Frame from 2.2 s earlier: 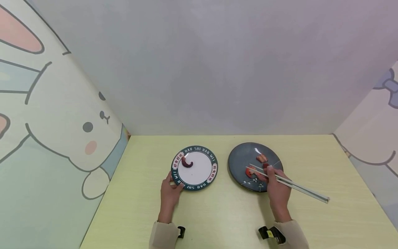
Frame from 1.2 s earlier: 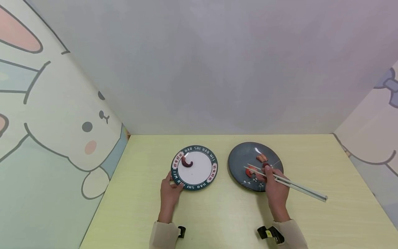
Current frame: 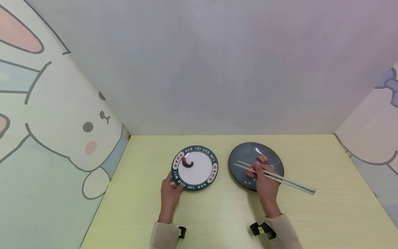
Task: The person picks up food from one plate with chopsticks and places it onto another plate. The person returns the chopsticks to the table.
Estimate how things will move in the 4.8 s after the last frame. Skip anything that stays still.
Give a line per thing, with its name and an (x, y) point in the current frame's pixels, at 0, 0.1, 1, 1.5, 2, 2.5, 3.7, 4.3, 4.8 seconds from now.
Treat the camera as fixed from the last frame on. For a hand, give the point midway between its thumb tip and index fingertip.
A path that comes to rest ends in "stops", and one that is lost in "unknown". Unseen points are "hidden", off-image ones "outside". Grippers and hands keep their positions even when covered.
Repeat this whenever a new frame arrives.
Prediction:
pair of pale chopsticks: (276, 177) (274, 177) (262, 173) (252, 172) (245, 171) (238, 170) (221, 165) (216, 165) (212, 162)
right hand: (256, 166) (255, 166) (241, 163) (232, 163) (227, 163) (221, 163) (206, 163) (202, 161) (197, 160)

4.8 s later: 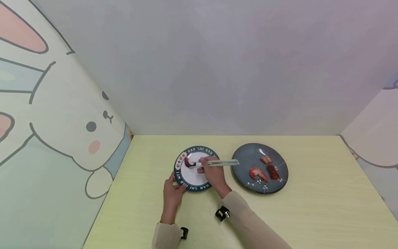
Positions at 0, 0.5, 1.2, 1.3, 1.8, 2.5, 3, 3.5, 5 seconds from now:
pair of pale chopsticks: (215, 163) (211, 163) (208, 162) (208, 162) (209, 163) (217, 163) (220, 163) (226, 162) (236, 164)
dark red curved octopus tentacle piece: (188, 164) (188, 164) (188, 164) (188, 164) (188, 164) (190, 165) (190, 162) (193, 160) (201, 160)
right hand: (200, 161) (197, 161) (195, 162) (194, 162) (195, 162) (203, 161) (206, 160) (210, 158) (220, 160)

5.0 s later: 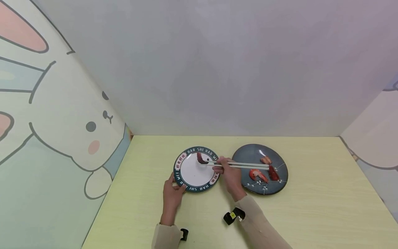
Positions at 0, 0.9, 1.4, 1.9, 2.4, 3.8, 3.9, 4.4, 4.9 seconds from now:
pair of pale chopsticks: (236, 165) (243, 166) (247, 167) (252, 167) (259, 168) (277, 172) (279, 172) (283, 174) (288, 175)
dark red curved octopus tentacle piece: (201, 160) (207, 161) (210, 160) (213, 159) (221, 158) (239, 157) (240, 157) (245, 158) (250, 160)
right hand: (220, 161) (227, 161) (231, 161) (235, 161) (242, 161) (263, 162) (264, 163) (266, 164) (271, 163)

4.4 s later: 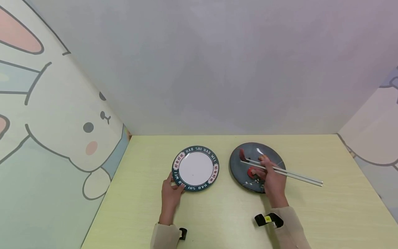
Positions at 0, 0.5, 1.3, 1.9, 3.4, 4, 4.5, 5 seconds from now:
pair of pale chopsticks: (281, 172) (285, 173) (285, 173) (286, 173) (284, 175) (277, 179) (275, 181) (265, 188)
right hand: (264, 162) (268, 161) (269, 163) (272, 162) (266, 164) (257, 168) (254, 171) (244, 179)

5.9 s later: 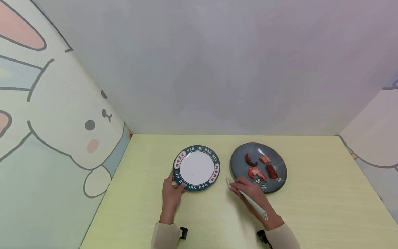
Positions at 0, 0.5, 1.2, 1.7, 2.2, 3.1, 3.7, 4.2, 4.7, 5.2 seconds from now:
pair of pale chopsticks: (247, 199) (242, 203) (241, 208) (244, 205) (245, 206) (241, 208) (232, 215) stops
right hand: (231, 190) (227, 191) (227, 195) (231, 197) (232, 197) (230, 202) (229, 214) (230, 212) (233, 205) (233, 203)

